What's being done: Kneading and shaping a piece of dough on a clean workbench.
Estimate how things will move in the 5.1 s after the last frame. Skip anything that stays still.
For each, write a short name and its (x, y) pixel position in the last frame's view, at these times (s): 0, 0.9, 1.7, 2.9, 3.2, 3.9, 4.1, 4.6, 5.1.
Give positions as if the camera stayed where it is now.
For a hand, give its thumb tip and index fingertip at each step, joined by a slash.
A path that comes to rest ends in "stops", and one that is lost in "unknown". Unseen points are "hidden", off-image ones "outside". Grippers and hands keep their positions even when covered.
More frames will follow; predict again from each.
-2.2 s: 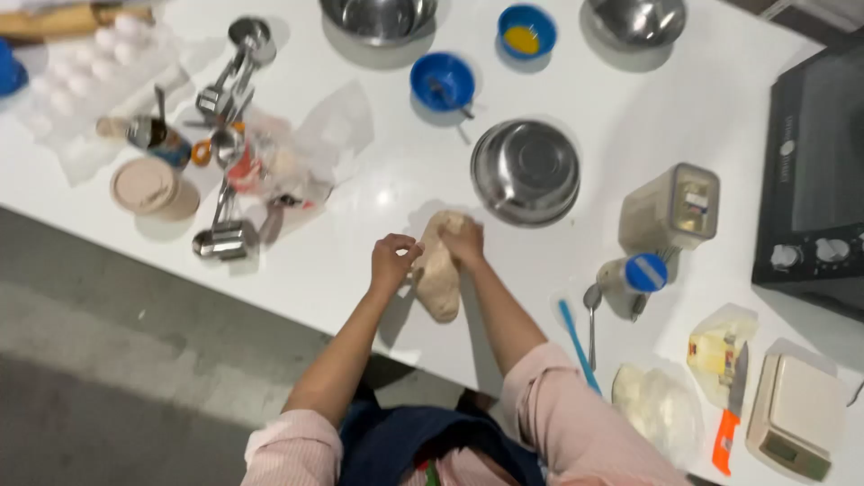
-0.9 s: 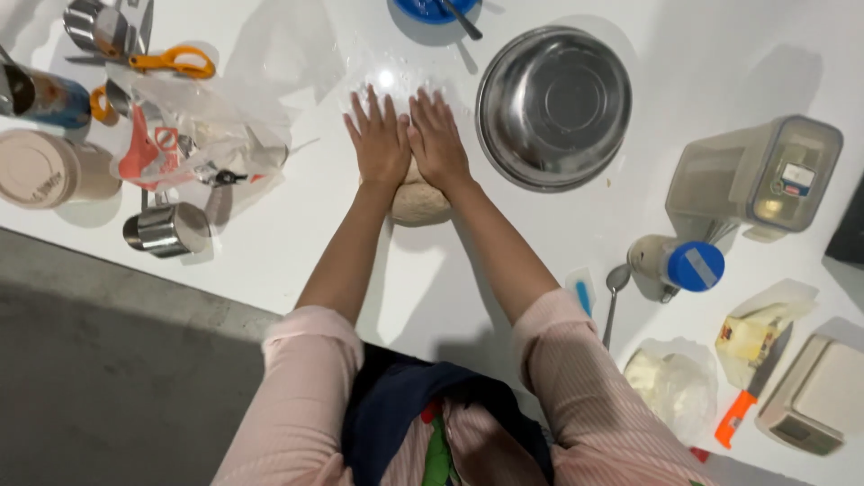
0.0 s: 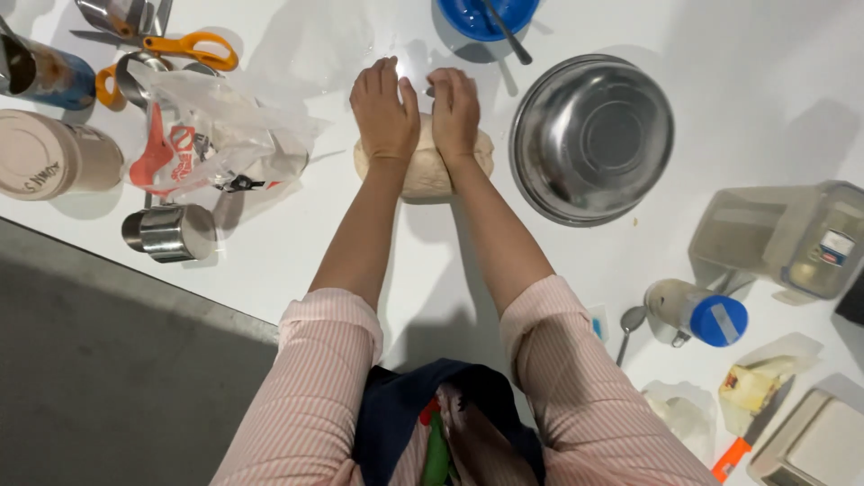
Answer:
pale lump of dough: (424, 159) (460, 268) (444, 307) (442, 342) (442, 342) (444, 286) (452, 297) (444, 349) (433, 238)
left hand: (405, 80)/(395, 59) (411, 248)/(415, 245) (363, 216)/(403, 195) (385, 240)/(410, 230) (400, 244)/(428, 234) (436, 232)/(430, 223) (454, 243)/(448, 260) (445, 332)/(445, 305) (429, 155)/(403, 123)
right hand: (441, 76)/(433, 78) (511, 251)/(507, 239) (441, 365)/(437, 348) (443, 345)/(440, 316) (438, 338)/(434, 306) (454, 271)/(458, 260) (479, 231)/(479, 218) (445, 337)/(450, 307) (441, 165)/(475, 134)

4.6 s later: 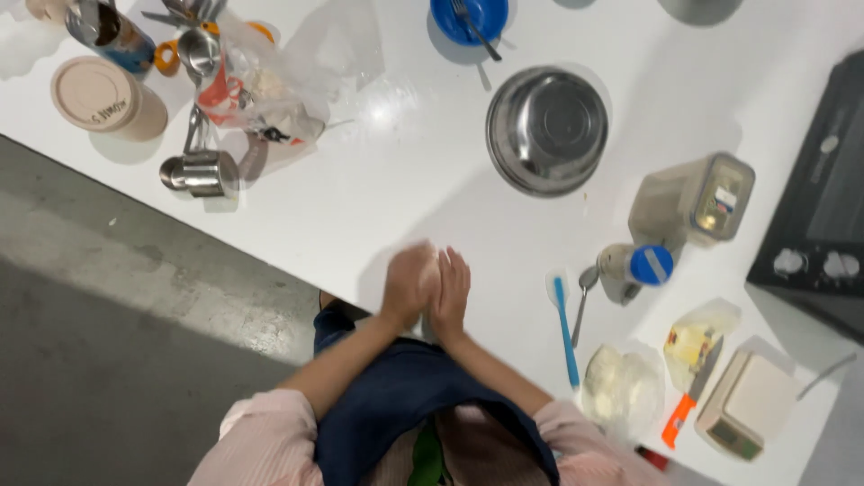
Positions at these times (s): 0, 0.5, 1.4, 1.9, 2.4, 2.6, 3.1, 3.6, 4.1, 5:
pale lump of dough: (428, 286) (419, 193) (444, 135) (433, 184) (444, 111) (435, 126) (419, 204) (415, 222) (400, 255) (401, 182)
left hand: (429, 273)/(429, 250) (416, 127)/(393, 101) (436, 86)/(436, 91) (422, 186)/(419, 190) (448, 64)/(438, 51) (441, 88)/(425, 59) (380, 199)/(371, 187) (415, 260)/(411, 245) (396, 200)/(399, 200) (402, 122)/(399, 137)
right hand: (429, 281)/(433, 257) (426, 134)/(455, 109) (452, 90)/(455, 85) (435, 189)/(437, 185) (457, 62)/(459, 61) (454, 85)/(452, 70) (465, 209)/(466, 202) (442, 170)/(428, 154) (402, 213)/(396, 203) (404, 143)/(401, 142)

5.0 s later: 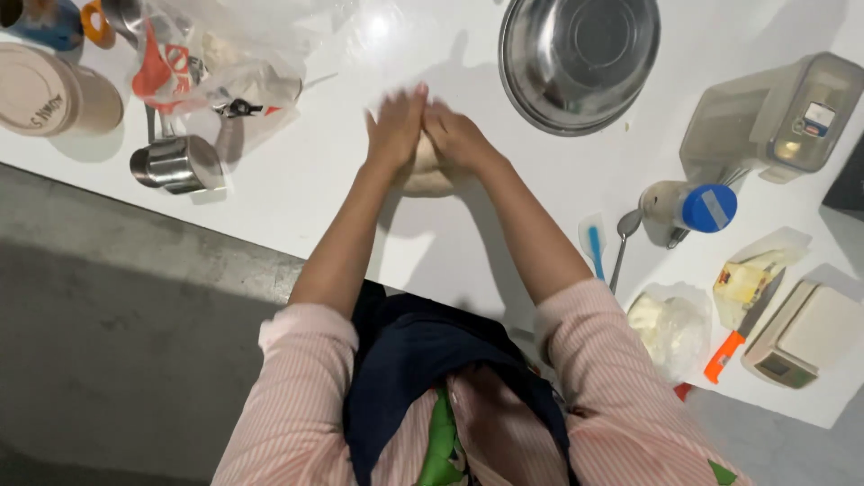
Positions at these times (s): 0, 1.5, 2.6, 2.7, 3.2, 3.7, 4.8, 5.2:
pale lump of dough: (427, 163) (452, 156) (463, 110) (457, 100) (466, 161) (460, 58) (448, 196) (429, 214)
left hand: (421, 92)/(420, 106) (445, 155)/(428, 165) (445, 31)/outside (445, 17)/outside (465, 162)/(464, 151) outside (403, 186)/(422, 194) (385, 170)/(382, 174)
right hand: (426, 115)/(423, 112) (496, 115)/(485, 111) (461, 28)/outside (458, 18)/outside (475, 136)/(476, 137) outside (459, 164)/(467, 159) (460, 314)/(448, 276)

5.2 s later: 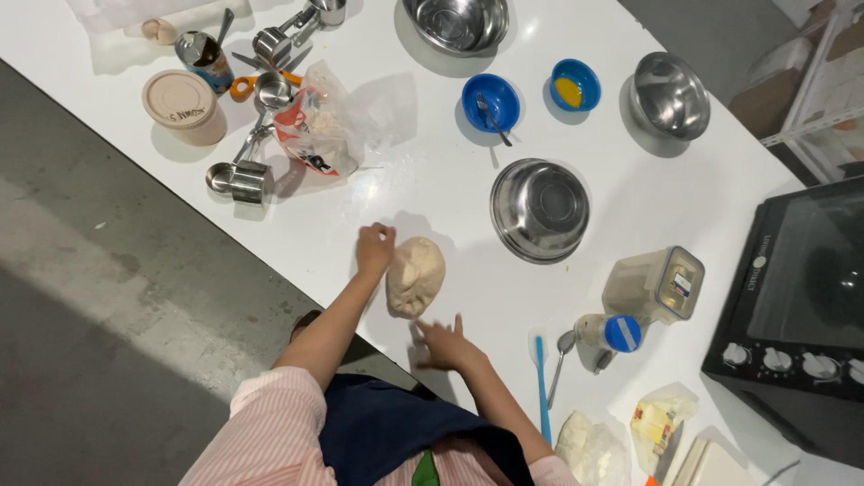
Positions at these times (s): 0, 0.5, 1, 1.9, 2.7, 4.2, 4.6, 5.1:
pale lump of dough: (414, 277) (414, 294) (406, 283) (422, 276) (445, 230) (428, 214) (415, 252) (420, 243)
left hand: (395, 228)/(388, 232) (425, 250)/(415, 268) (409, 225)/(407, 217) (426, 255)/(424, 240) (442, 220)/(422, 220) (481, 193)/(473, 173) (449, 277)/(449, 262) (482, 244)/(466, 220)
right hand: (417, 370)/(415, 333) (447, 244)/(436, 247) (430, 221)/(432, 216) (430, 253)/(429, 245) (458, 198)/(466, 185) (502, 288)/(503, 281) (482, 324)/(483, 317) (472, 396)/(470, 389)

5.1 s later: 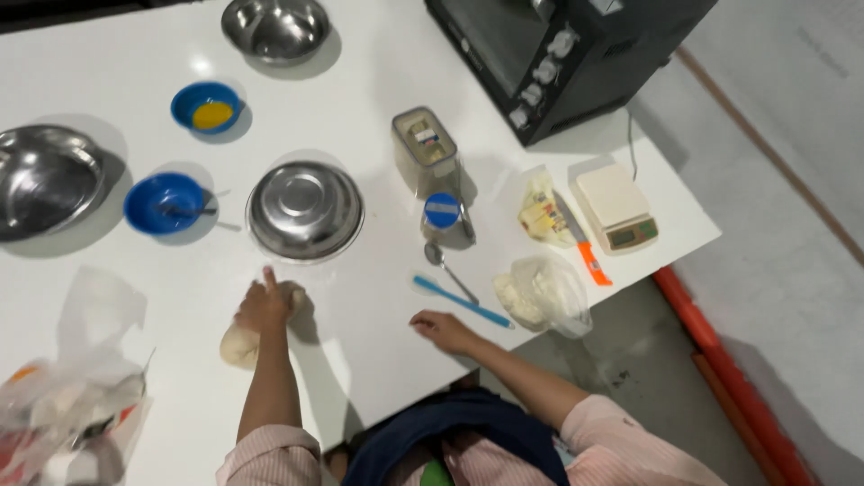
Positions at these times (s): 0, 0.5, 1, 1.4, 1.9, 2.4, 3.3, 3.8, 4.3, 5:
pale lump of dough: (259, 329) (311, 357) (314, 361) (347, 355) (362, 369) (403, 423) (372, 412) (321, 401) (303, 362) (313, 402)
left hand: (277, 272)/(251, 278) (335, 351)/(331, 335) (302, 362)/(270, 340) (332, 376)/(291, 355) (341, 368)/(316, 378) (444, 442)/(419, 423) (362, 409)/(366, 405) (277, 406)/(258, 406) (297, 379)/(293, 384) (286, 417)/(278, 412)
right hand: (415, 327)/(412, 324) (414, 330)/(410, 326) (390, 323)/(383, 319) (345, 313)/(339, 321) (325, 346)/(326, 351) (399, 420)/(374, 413) (378, 397)/(381, 390) (287, 397)/(290, 391) (263, 317)/(268, 316) (294, 409)/(280, 400)

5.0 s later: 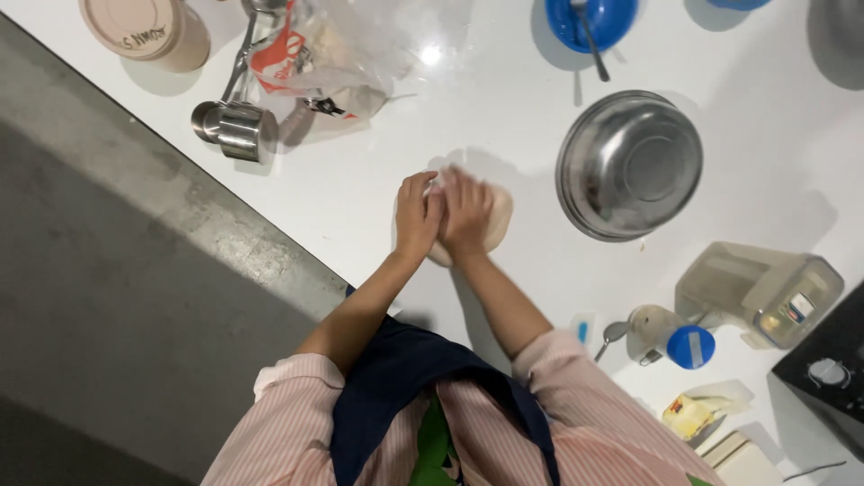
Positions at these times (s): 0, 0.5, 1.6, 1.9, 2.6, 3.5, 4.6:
pale lump of dough: (462, 223) (489, 127) (461, 213) (456, 225) (458, 210) (462, 191) (512, 243)
left hand: (433, 190)/(434, 175) (416, 187)/(415, 179) (478, 137)/(464, 171) (495, 177)/(491, 135) (503, 202)/(518, 158) (491, 208)/(499, 175) (516, 232)/(502, 218)
right hand: (441, 193)/(446, 171) (538, 35)/(529, 39) (475, 227)/(462, 225) (489, 256)/(489, 258) (484, 175)/(487, 150) (463, 196)/(467, 173) (524, 233)/(535, 213)

